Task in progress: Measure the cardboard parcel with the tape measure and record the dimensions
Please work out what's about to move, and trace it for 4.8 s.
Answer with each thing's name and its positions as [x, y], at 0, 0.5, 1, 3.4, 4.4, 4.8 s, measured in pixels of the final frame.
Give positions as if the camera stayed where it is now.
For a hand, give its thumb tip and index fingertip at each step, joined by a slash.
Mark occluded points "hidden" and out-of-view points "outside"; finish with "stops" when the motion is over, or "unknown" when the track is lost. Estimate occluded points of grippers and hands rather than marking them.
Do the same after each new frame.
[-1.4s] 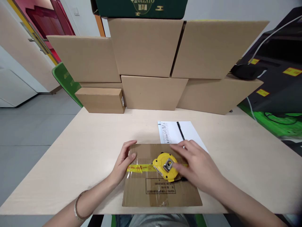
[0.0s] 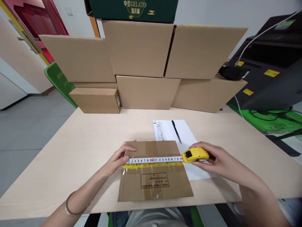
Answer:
cardboard parcel with yellow tape: [154, 170] [155, 170] [155, 172] [157, 179] [160, 157] [163, 155]
yellow tape measure: [195, 155] [169, 153] [171, 162] [227, 174] [148, 148] [206, 141]
left hand: [128, 156]/[134, 151] [127, 155]/[134, 151] [121, 152]/[135, 147] [118, 167]/[122, 141] [135, 181]/[130, 149] [134, 179]/[133, 151]
right hand: [192, 160]/[189, 151] [168, 160]/[163, 150] [178, 166]/[164, 154] [228, 177]/[212, 168] [153, 155]/[141, 144] [210, 147]/[203, 138]

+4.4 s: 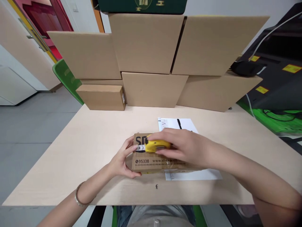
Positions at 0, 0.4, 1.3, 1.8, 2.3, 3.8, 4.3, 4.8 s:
cardboard parcel with yellow tape: [166, 155] [168, 153] [168, 156] [163, 167] [163, 166] [162, 172] [162, 172] [161, 170]
yellow tape measure: [157, 146] [217, 141] [143, 140] [175, 165] [170, 163] stops
black pen: [180, 124] [180, 124] [180, 124] [180, 124] [180, 124] [187, 129] stops
left hand: [140, 177]/[136, 146] [139, 175]/[139, 148] [140, 177]/[133, 137] [137, 150]/[140, 140] [135, 149]/[138, 138] [135, 155]/[139, 144] [135, 155]/[139, 144] unknown
right hand: [160, 153]/[147, 141] [219, 147]/[212, 138] [149, 146]/[138, 139] [175, 168]/[174, 155] [184, 131]/[189, 139] [168, 138]/[167, 137] stops

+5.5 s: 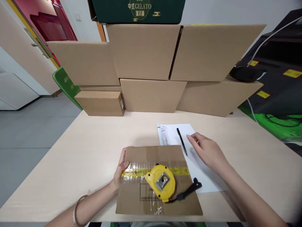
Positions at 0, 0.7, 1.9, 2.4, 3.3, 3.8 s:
cardboard parcel with yellow tape: [157, 180] [158, 175] stops
yellow tape measure: [161, 182] [154, 162] [198, 157] [158, 153] [187, 196] [167, 130]
left hand: [128, 161]/[130, 148] [121, 151]/[135, 152] [129, 159]/[133, 153] [128, 162]/[134, 152] outside/[175, 205] outside/[184, 202]
right hand: [188, 136]/[190, 144] [152, 172]/[148, 148] [192, 162]/[191, 157] [154, 162]/[154, 150] [195, 202]/[179, 203] [172, 133]/[161, 131]

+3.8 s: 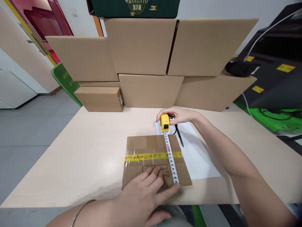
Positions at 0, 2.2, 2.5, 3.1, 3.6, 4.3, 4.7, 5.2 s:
cardboard parcel with yellow tape: [155, 161] [160, 157] [160, 158] [162, 155] [161, 156] [161, 167] stops
yellow tape measure: [165, 123] [153, 141] [133, 146] [208, 141] [164, 141] [191, 135] [167, 166] [165, 177]
black pen: [179, 136] [179, 136] [179, 136] [179, 136] [179, 136] [179, 136] [179, 136] [176, 129]
left hand: [173, 221]/[179, 186] [132, 178]/[124, 140] [132, 178]/[123, 143] [133, 176]/[131, 149] [132, 178]/[126, 145] [129, 149]/[135, 139] [133, 147]/[138, 141] [134, 145]/[140, 140]
right hand: [169, 125]/[159, 123] [150, 153]/[148, 134] [132, 157]/[123, 145] [209, 147]/[201, 135] [166, 148]/[159, 135] [186, 142]/[191, 123] [164, 167]/[166, 156] [177, 132]/[182, 137]

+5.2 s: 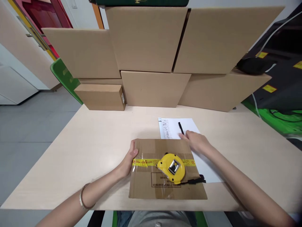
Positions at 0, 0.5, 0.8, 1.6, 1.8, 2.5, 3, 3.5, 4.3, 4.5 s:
cardboard parcel with yellow tape: [165, 169] [165, 176] [165, 181] [163, 179] [163, 179] [163, 179] hidden hidden [160, 170] [161, 170]
yellow tape measure: [172, 168] [172, 168] [172, 168] [172, 168] [172, 168] [172, 168] [172, 168] [172, 168] [141, 151] [127, 161]
black pen: [182, 130] [191, 128] [192, 131] [191, 133] [191, 133] [191, 133] [182, 125] [180, 126] [182, 136] [182, 136]
right hand: [181, 133]/[187, 138] [178, 127]/[182, 132] [170, 136]/[178, 136] [170, 138]/[168, 136] [170, 138]/[168, 136] [169, 139]/[168, 137] [179, 134]/[182, 135] [180, 131]/[186, 135] [148, 160]/[145, 140] [136, 166]/[127, 148]

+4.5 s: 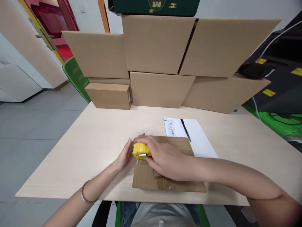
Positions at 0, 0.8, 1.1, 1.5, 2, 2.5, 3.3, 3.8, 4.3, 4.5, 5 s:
cardboard parcel with yellow tape: [168, 164] [166, 162] [167, 163] [168, 165] [169, 163] [168, 163] [170, 163] [167, 166] [168, 153] [168, 155] [169, 153]
yellow tape measure: [141, 151] [209, 152] [188, 149] [141, 147] [181, 187] [171, 126] [197, 186] [228, 167] [190, 134] [144, 142] [206, 138]
left hand: [132, 137]/[145, 137] [140, 147]/[145, 142] [139, 146]/[145, 142] [130, 138]/[144, 141] [164, 205]/[171, 190] [173, 217]/[184, 191] [150, 183]/[149, 156] unknown
right hand: [147, 157]/[138, 141] [210, 159]/[205, 147] [187, 156]/[182, 144] [149, 151]/[137, 144] [188, 194]/[175, 190] [175, 129]/[163, 126] [207, 193]/[192, 176] [233, 168]/[213, 159] [191, 145]/[187, 122] [146, 148]/[135, 140] [208, 146]/[198, 135]

